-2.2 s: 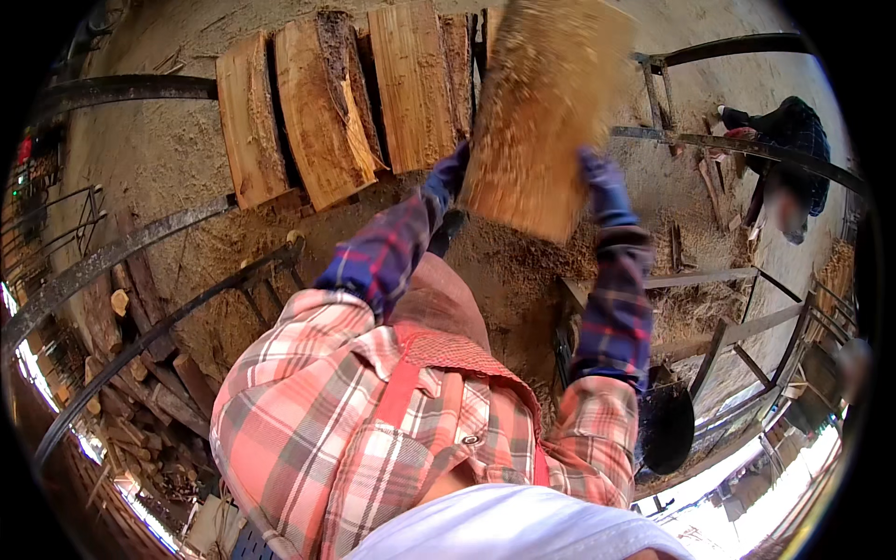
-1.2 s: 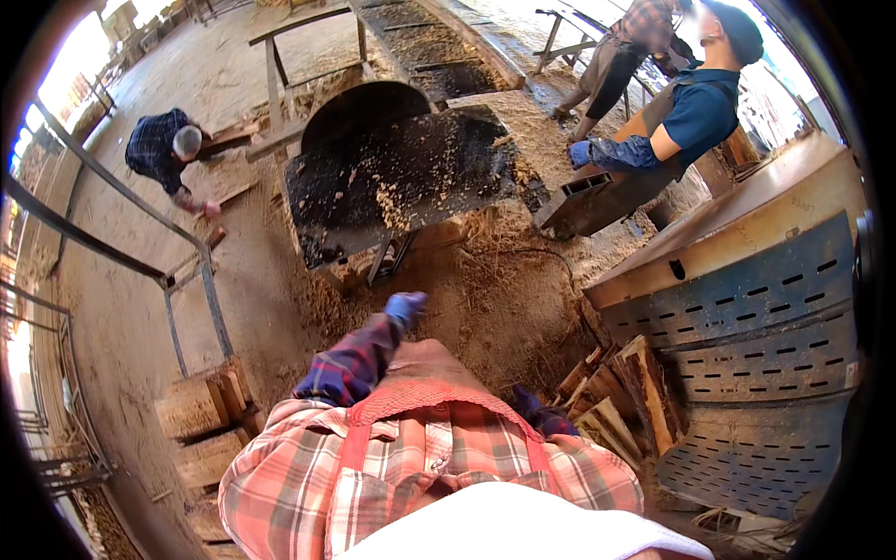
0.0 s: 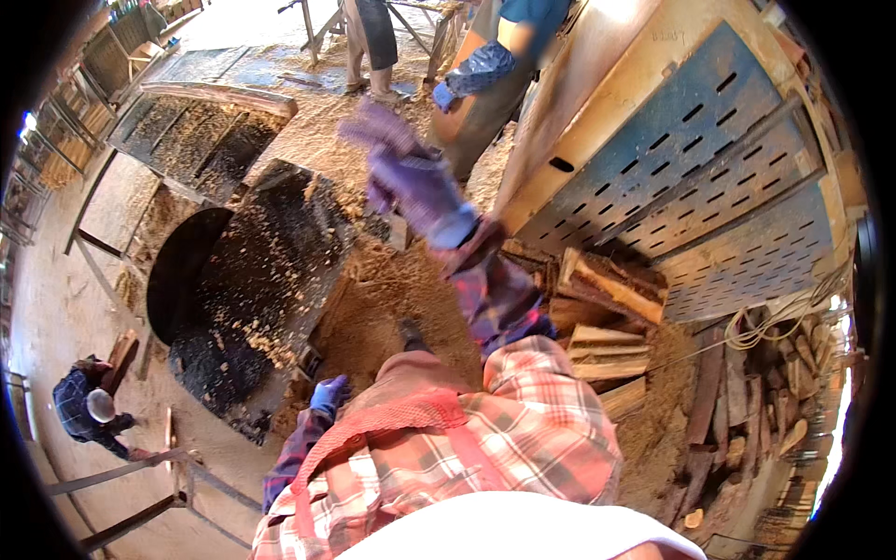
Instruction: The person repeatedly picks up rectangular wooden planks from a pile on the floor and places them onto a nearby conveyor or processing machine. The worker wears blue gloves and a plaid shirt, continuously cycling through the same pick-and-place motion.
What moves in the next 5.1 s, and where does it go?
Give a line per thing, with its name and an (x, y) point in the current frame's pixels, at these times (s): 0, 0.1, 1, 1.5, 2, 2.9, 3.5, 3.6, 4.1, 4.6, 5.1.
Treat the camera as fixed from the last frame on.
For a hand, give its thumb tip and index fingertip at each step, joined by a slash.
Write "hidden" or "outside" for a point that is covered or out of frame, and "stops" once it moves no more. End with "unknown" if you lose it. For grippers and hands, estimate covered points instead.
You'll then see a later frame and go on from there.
reddish bark-edged wood slab: hidden hidden hidden hidden hidden (309, 102) (297, 207) (286, 211) (276, 231) (307, 240) (319, 251)
left hand: (342, 377)/(347, 383) (345, 374)/(350, 381) (320, 411)/(316, 414) (311, 424)/(311, 426) (344, 378)/(345, 377) (321, 304)/(336, 304) (370, 290)/(367, 299) (371, 296)/(367, 307) (399, 359)/(394, 345) (424, 327)/(421, 315) (426, 319)/(427, 315)
right hand: (375, 159)/(375, 115) (345, 222)/(329, 208) (288, 346)/(270, 349) (297, 395)/(282, 402) (323, 428)/(305, 432) (337, 350)/(317, 354) (366, 232)/(382, 213) (364, 247)/(378, 223) (336, 247)/(350, 221) (353, 213)/(359, 201) (364, 211)/(360, 203)

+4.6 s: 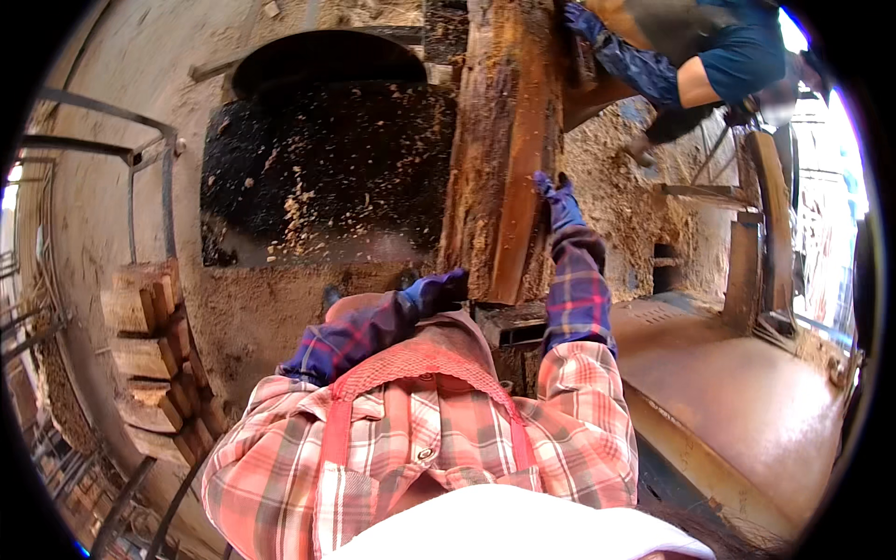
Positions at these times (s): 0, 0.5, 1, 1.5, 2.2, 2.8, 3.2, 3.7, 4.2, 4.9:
reddish bark-edged wood slab: (501, 154) (490, 168) (488, 180) (478, 221) (562, 396) (533, 544) stops
golden-brown wood slab: hidden hidden hidden hidden hidden hidden (682, 152) (622, 239) (531, 471) (684, 436)
left hand: (448, 294)/(458, 286) (456, 293)/(460, 292) (447, 283)/(445, 287) (340, 286)/(342, 287) (522, 305)/(518, 307) (501, 454)/(497, 450) (573, 166)/(568, 165) (515, 254)/(514, 252) (592, 359)/(592, 373) (437, 305)/(427, 308)
right hand: (530, 181)/(540, 180) (532, 188)/(536, 180) (521, 177)/(542, 174) (485, 225)/(491, 226) (524, 395)/(520, 387) (501, 491)/(498, 485) (641, 334)/(639, 328) (559, 338)/(581, 349) (459, 500)/(505, 507) (444, 353)/(447, 346)

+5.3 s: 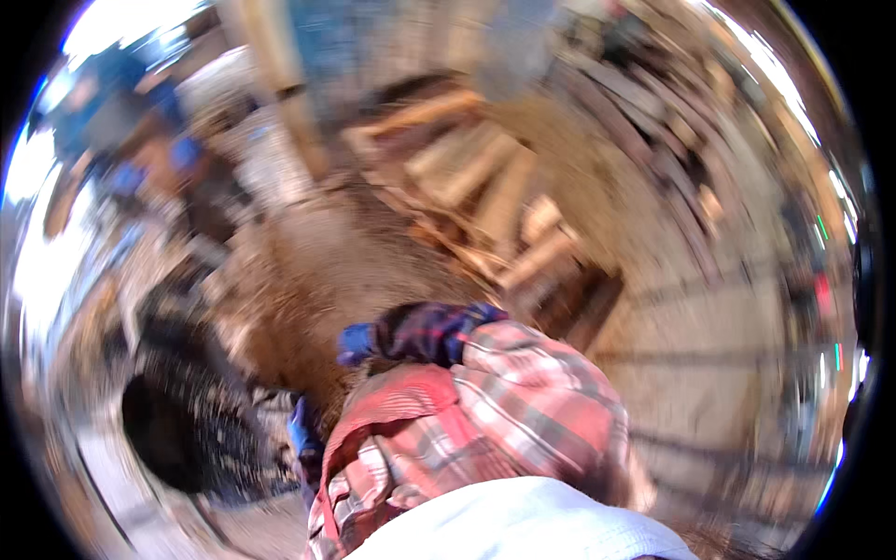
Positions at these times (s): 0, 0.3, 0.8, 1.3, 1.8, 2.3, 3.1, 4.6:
long dark bark strip: hidden hidden hidden hidden hidden hidden (309, 270) (276, 307)
wide tan wood slab: hidden hidden hidden (201, 147) (201, 147) (233, 248) (316, 223) (287, 249)
left hand: (300, 399)/(306, 398) (265, 378)/(261, 376) (257, 417)/(250, 428) (263, 416)/(258, 429) (263, 419)/(259, 434) (292, 377)/(286, 382) (295, 244)/(305, 242) (302, 314)/(306, 310)
right hand: (339, 369)/(344, 361) (324, 398)/(330, 400) (300, 407)/(309, 404) (305, 413)/(313, 411) (287, 325)/(280, 314) (271, 207)/(280, 194) (360, 270)/(358, 239) (291, 228)/(284, 235)

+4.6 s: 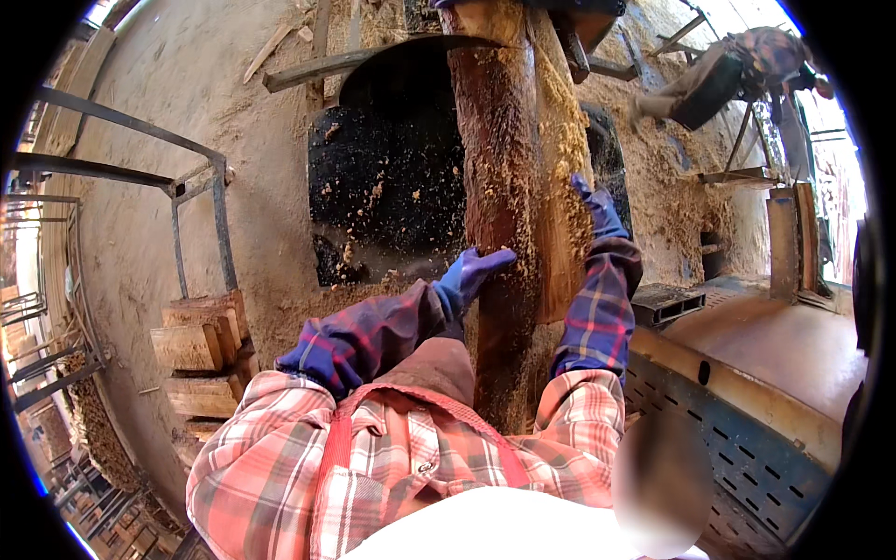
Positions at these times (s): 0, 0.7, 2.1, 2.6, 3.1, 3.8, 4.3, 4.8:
long dark bark strip: (501, 210) (290, 171) hidden (264, 78) stops
wide tan wood slab: (563, 189) (487, 189) (602, 407) hidden hidden hidden hidden hidden
wide pale wooden plank: hidden hidden (388, 166) (388, 166) (388, 166) (388, 166) (324, 179) (311, 262)
wide sawdust-covered plank: hidden hidden hidden (563, 169) (538, 193) (453, 220) (384, 208) (342, 305)
left hand: (509, 253)/(515, 252) (258, 84)/(271, 89) (592, 324)/(589, 321) (467, 200)/(468, 200) (464, 191)/(453, 173) (395, 238)/(394, 209) (365, 227)/(374, 209) (337, 311)/(341, 298)
right hand: (586, 184)/(574, 177) (525, 204)/(525, 192) (551, 436)/(549, 435) (506, 327)/(494, 326) (536, 255)/(535, 245) (550, 217)/(536, 203) (496, 168)/(483, 160) (457, 183)/(462, 179)

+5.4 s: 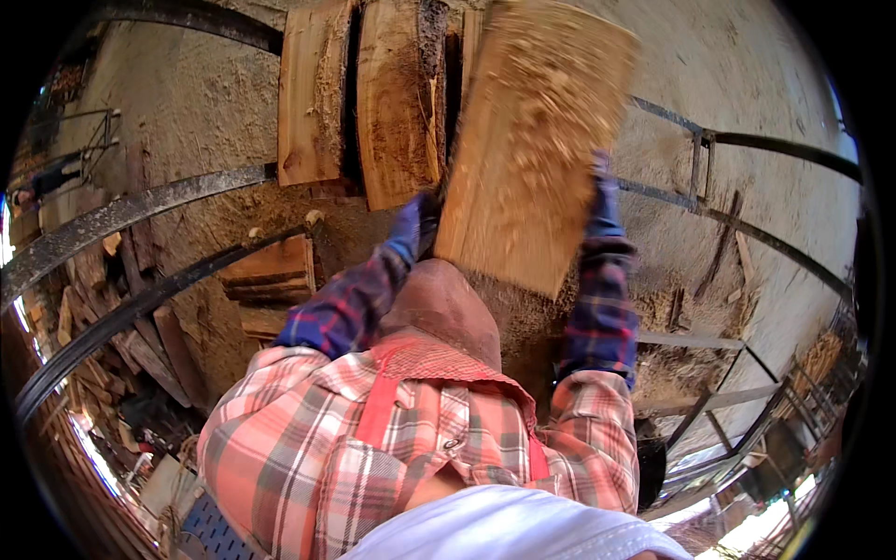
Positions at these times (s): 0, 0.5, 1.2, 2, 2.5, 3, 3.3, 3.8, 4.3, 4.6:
wide sawdust-covered plank: (535, 147) (679, 272) stops
rough bark-covered slab: hidden hidden (682, 272) (613, 242) (546, 425) hidden hidden hidden hidden hidden
narrow pale plank: hidden hidden hidden hidden hidden hidden (692, 304) (643, 346) (555, 319) (557, 442)
left hand: (426, 194)/(444, 200) (369, 137)/(379, 138) (571, 310)/(561, 308) (611, 196)/(604, 210) (595, 393)/(594, 392) (584, 295)/(585, 286) (568, 280)/(566, 274) (575, 325)/(577, 326) (593, 262)/(590, 276) (604, 369)/(595, 372)
right hand: (584, 161)/(584, 154) (472, 220)/(464, 212) (678, 315)/(686, 336) (600, 280)/(598, 288) (504, 421)/(502, 415) (529, 388)/(519, 383) (592, 360)/(589, 356) (609, 388)/(608, 381) (515, 392)/(518, 390) (475, 434)/(477, 434)

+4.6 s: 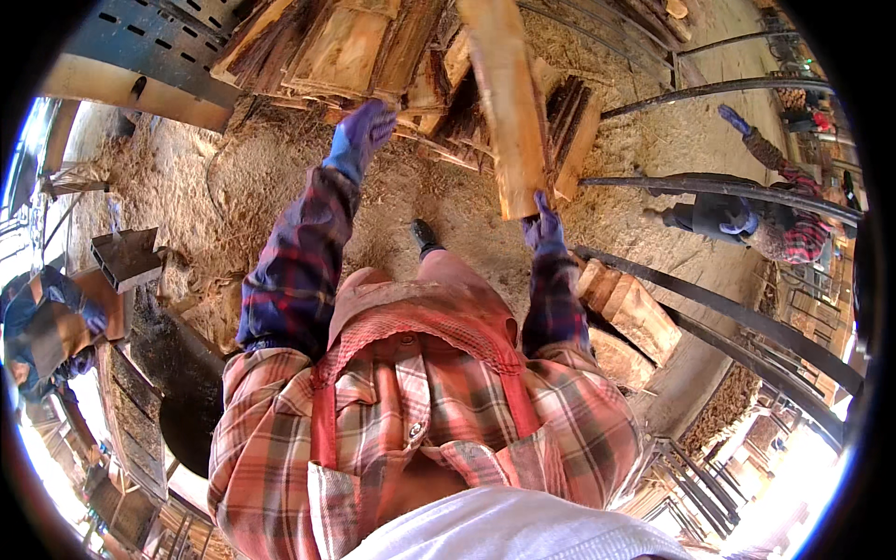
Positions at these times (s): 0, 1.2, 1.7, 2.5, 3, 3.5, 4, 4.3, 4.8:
narrow bark strip: hidden hidden hidden (196, 100) (192, 121) (198, 142) (212, 253) (108, 369) hidden
orange-brown wood slab: hidden hidden hidden hidden (86, 113) (74, 186) (71, 211) (89, 242) (141, 188)
left hand: (373, 102)/(387, 104) (237, 237)/(250, 226) (211, 213)/(224, 204) (218, 78)/(239, 70) (228, 115)/(239, 103) (227, 128)/(236, 121) (217, 239)/(223, 231) (167, 334)/(174, 324) (278, 206)/(270, 210)
right hand: (547, 195)/(547, 186) (368, 184)/(366, 202) (222, 59)/(226, 40) (231, 40)/(241, 13) (243, 29)/(253, 38) (229, 78)/(239, 81) (220, 88)/(221, 91) (199, 160)/(199, 149) (254, 153)/(264, 166)

